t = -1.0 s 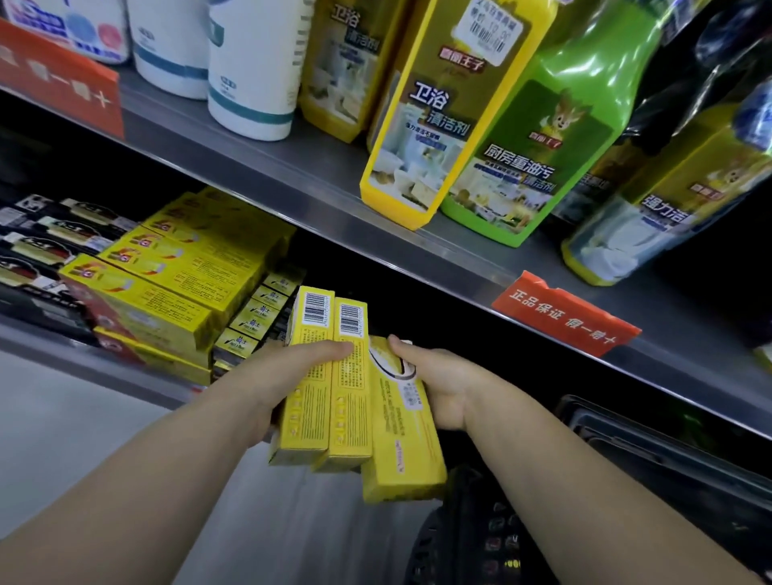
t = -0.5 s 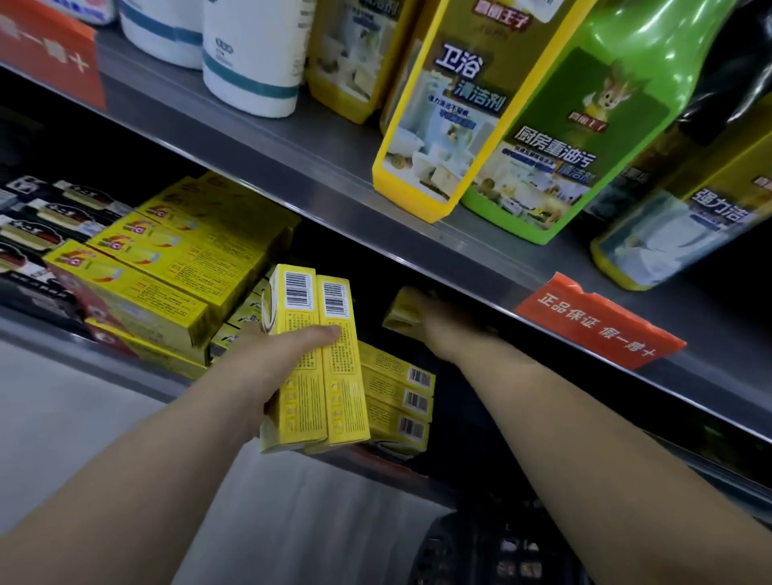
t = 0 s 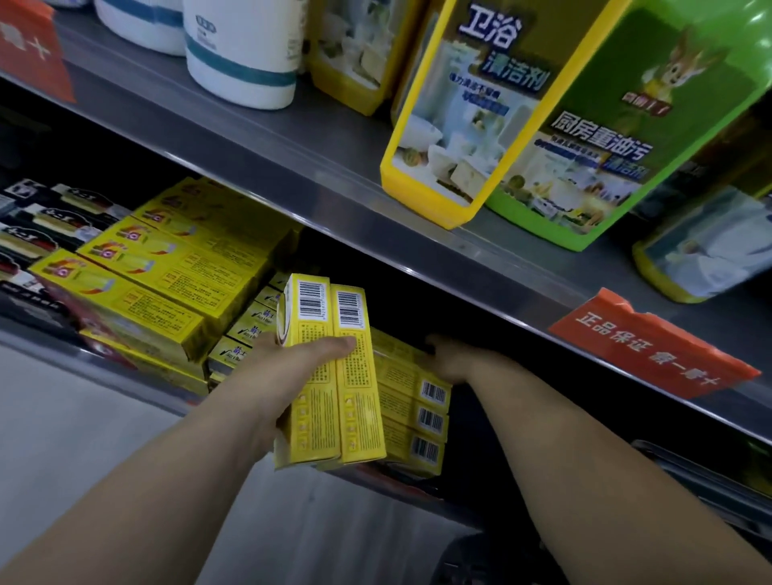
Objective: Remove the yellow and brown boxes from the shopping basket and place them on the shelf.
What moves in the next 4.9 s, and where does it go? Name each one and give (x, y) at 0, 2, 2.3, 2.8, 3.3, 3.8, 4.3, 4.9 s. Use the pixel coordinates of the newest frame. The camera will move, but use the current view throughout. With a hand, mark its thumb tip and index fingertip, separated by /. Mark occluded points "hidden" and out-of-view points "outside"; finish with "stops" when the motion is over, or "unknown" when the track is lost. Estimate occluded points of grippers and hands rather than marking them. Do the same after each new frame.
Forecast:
yellow shoe polish box: (357, 374) (422, 426) (444, 358) (434, 321) (403, 334) (400, 324) stops
yellow shoe polish box: (308, 372) (317, 390) (323, 393) (319, 376) (336, 372) (371, 450) (450, 322) (403, 307)
left hand: (353, 342)/(315, 339) (361, 366)/(349, 369) (386, 364)/(350, 361) (374, 344)/(320, 346) (383, 340)/(327, 331) (439, 440)/(405, 432) (379, 390)/(372, 349) (398, 392)/(394, 366)
right hand: (412, 355)/(422, 335) (446, 354)/(435, 345) (480, 333)/(474, 340) (464, 337)/(464, 315) (445, 360)/(424, 330) (403, 455)/(391, 389) (463, 331)/(470, 302) (430, 326)/(419, 302)

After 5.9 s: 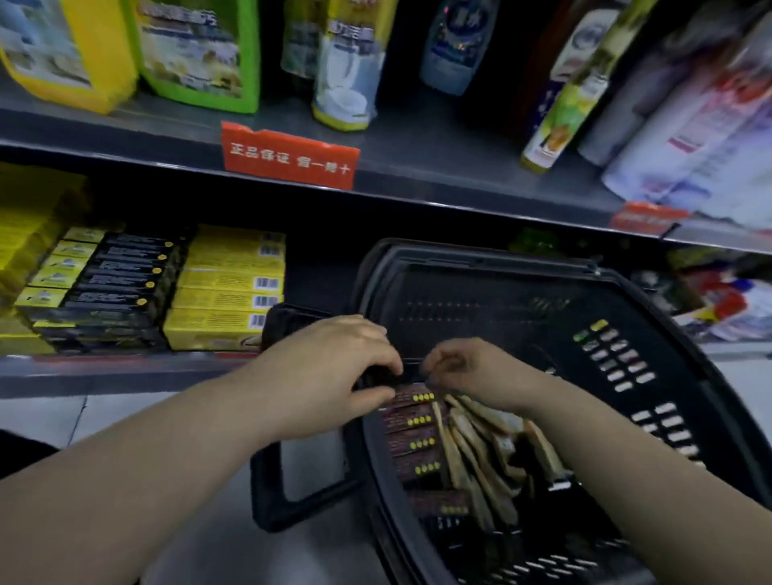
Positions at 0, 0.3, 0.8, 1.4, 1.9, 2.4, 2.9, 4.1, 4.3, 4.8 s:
brown shoe polish box: (408, 396) (408, 396) (383, 403) (485, 374) (480, 345) (464, 341) (476, 338) (103, 315) (127, 303) (165, 294)
brown shoe polish box: (437, 503) (437, 503) (437, 503) (437, 503) (437, 503) (430, 481) (500, 341) (261, 280) (271, 284) (335, 304)
left hand: (410, 388)/(422, 362) (418, 398)/(422, 388) (415, 379)/(421, 368) (494, 347)/(459, 330) (472, 339)/(466, 325) (466, 340)/(469, 327) (483, 317)/(492, 334) (175, 292)/(193, 314) (198, 292)/(209, 311) (227, 282)/(222, 294)
right hand: (432, 380)/(420, 379) (441, 426)/(431, 410) (385, 389)/(378, 379) (477, 313)/(475, 332) (444, 478)/(449, 472) (443, 488)/(453, 466) (487, 305)/(494, 368) (279, 222)/(289, 242) (290, 260)/(317, 250) (359, 301)/(362, 288)

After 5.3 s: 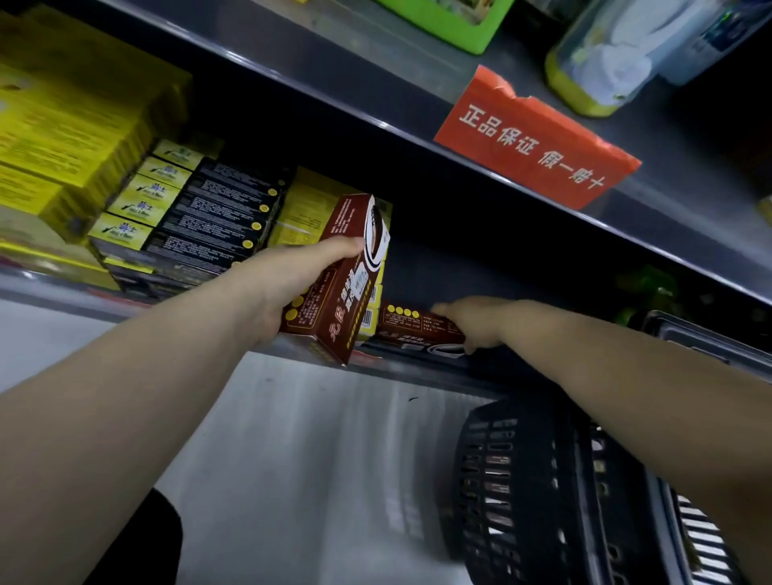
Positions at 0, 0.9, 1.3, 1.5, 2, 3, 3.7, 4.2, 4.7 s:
brown shoe polish box: (341, 277) (373, 323) (445, 280) (423, 302) (452, 318) stops
brown shoe polish box: (420, 329) (434, 341) stops
brown shoe polish box: (559, 552) (559, 552) (559, 552) (559, 552) (559, 552) (559, 552) (592, 494) (566, 525) outside
left hand: (373, 246)/(355, 274) (400, 309)/(395, 284) (372, 299)/(368, 272) (377, 312)/(373, 284) (476, 321)/(478, 293) (730, 553)/(684, 538) (693, 479)/(662, 488) (672, 484)/(643, 487) outside/(735, 458)
right hand: (466, 351)/(427, 312) (390, 325)/(374, 263) (460, 294)/(461, 262) (425, 319)/(424, 294) (467, 316)/(462, 276) (603, 509)/(585, 491) (539, 472)/(521, 455) (514, 492)/(507, 473) outside

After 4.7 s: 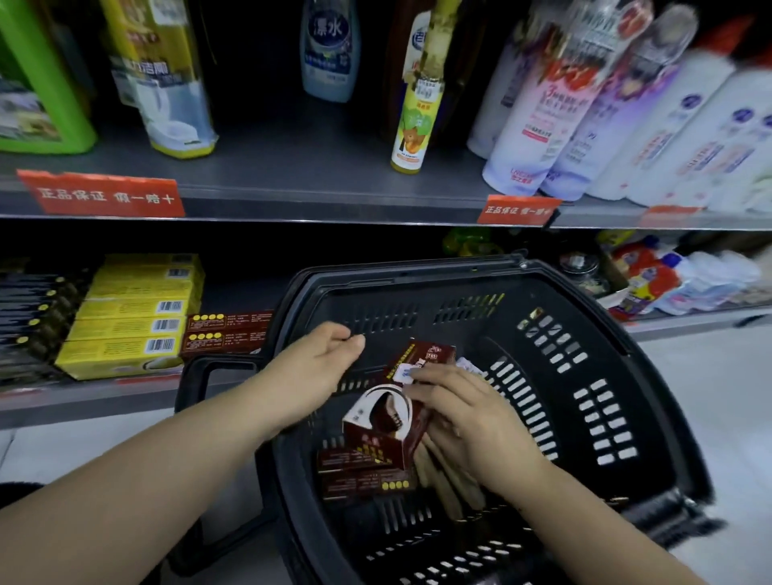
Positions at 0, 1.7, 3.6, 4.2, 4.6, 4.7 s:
brown shoe polish box: (398, 402) (296, 343) (235, 322) (164, 378) (7, 411) (6, 405)
brown shoe polish box: (353, 458) hidden (328, 355) (317, 354) (253, 346) (228, 350)
brown shoe polish box: (367, 484) (367, 484) hidden (342, 347) (187, 346) (166, 333)
left hand: (363, 335)/(364, 334) (335, 341)/(319, 328) (310, 316)/(292, 307) (297, 316)/(276, 321) (198, 324)/(203, 330) (177, 313)/(182, 329)
right hand: (428, 431)/(401, 390) (365, 442)/(360, 430) (375, 435)/(375, 420) (380, 367)/(363, 312) (245, 341)/(260, 267) (211, 328)/(242, 270)

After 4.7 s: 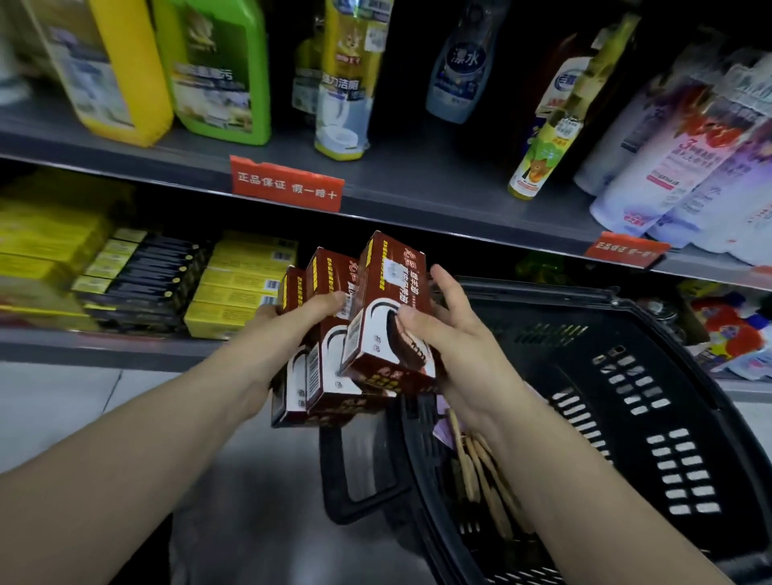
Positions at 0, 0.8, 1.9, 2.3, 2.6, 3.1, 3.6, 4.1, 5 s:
brown shoe polish box: (292, 350) (205, 306) (235, 302) (263, 304) (258, 298) (271, 288) (328, 273) (326, 262) (339, 266)
brown shoe polish box: (334, 334) (247, 293) (271, 292) (321, 260) (335, 266) (323, 276) (327, 277) stops
brown shoe polish box: (390, 314) (333, 274) (330, 290) stops
left hand: (349, 296)/(330, 310) (250, 267)/(232, 287) (272, 272)/(248, 283) (259, 276)/(265, 292) (251, 275)/(260, 287) (264, 268)/(263, 276) (286, 285)/(279, 278) (278, 300)/(275, 276) (462, 346)/(472, 336)
right hand: (391, 315)/(411, 269) (354, 279)/(334, 257) (313, 279)/(326, 274) (311, 251)/(325, 257) (349, 267)/(340, 246) (339, 284)/(330, 262) (328, 261)/(337, 258) (339, 270)/(329, 253) (484, 355)/(465, 338)

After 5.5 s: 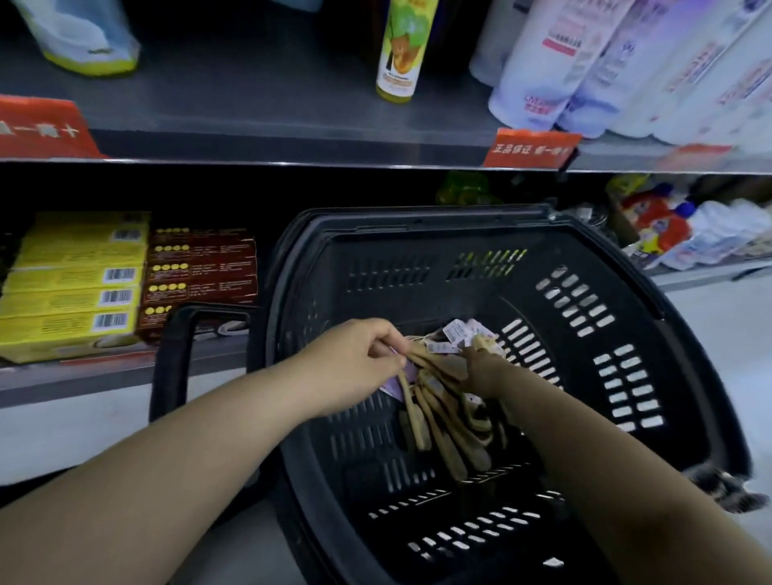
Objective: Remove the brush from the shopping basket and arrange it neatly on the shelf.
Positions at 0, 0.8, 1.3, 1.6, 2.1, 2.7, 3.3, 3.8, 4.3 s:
wooden brush with olive bristles: hidden (434, 353) (413, 338) (414, 337) (412, 339) (400, 345) (381, 327) (371, 324) (371, 326)
wooden brush with black bristles: hidden hidden hidden (497, 390) (470, 412) (424, 379) (406, 354) (405, 336) (402, 342)
wooden brush with olive bristles: (520, 387) (520, 387) (520, 387) (520, 387) (520, 387) (520, 387) (504, 393) (476, 291) (438, 326)
left hand: (410, 354)/(417, 353) (421, 386)/(435, 368) (417, 350)/(424, 363) (410, 349)/(428, 358) (424, 357)/(431, 362) (434, 390)/(432, 366) (411, 364)/(416, 352) (413, 347)/(416, 329) (417, 334)/(418, 332)
right hand: (455, 379)/(466, 340) (468, 315)/(451, 331) (454, 405)/(461, 391) (477, 405)/(481, 396) (529, 361)/(513, 345) (468, 322)/(466, 300) (481, 381)/(479, 355) (508, 342)/(487, 336) (419, 385)/(411, 371)

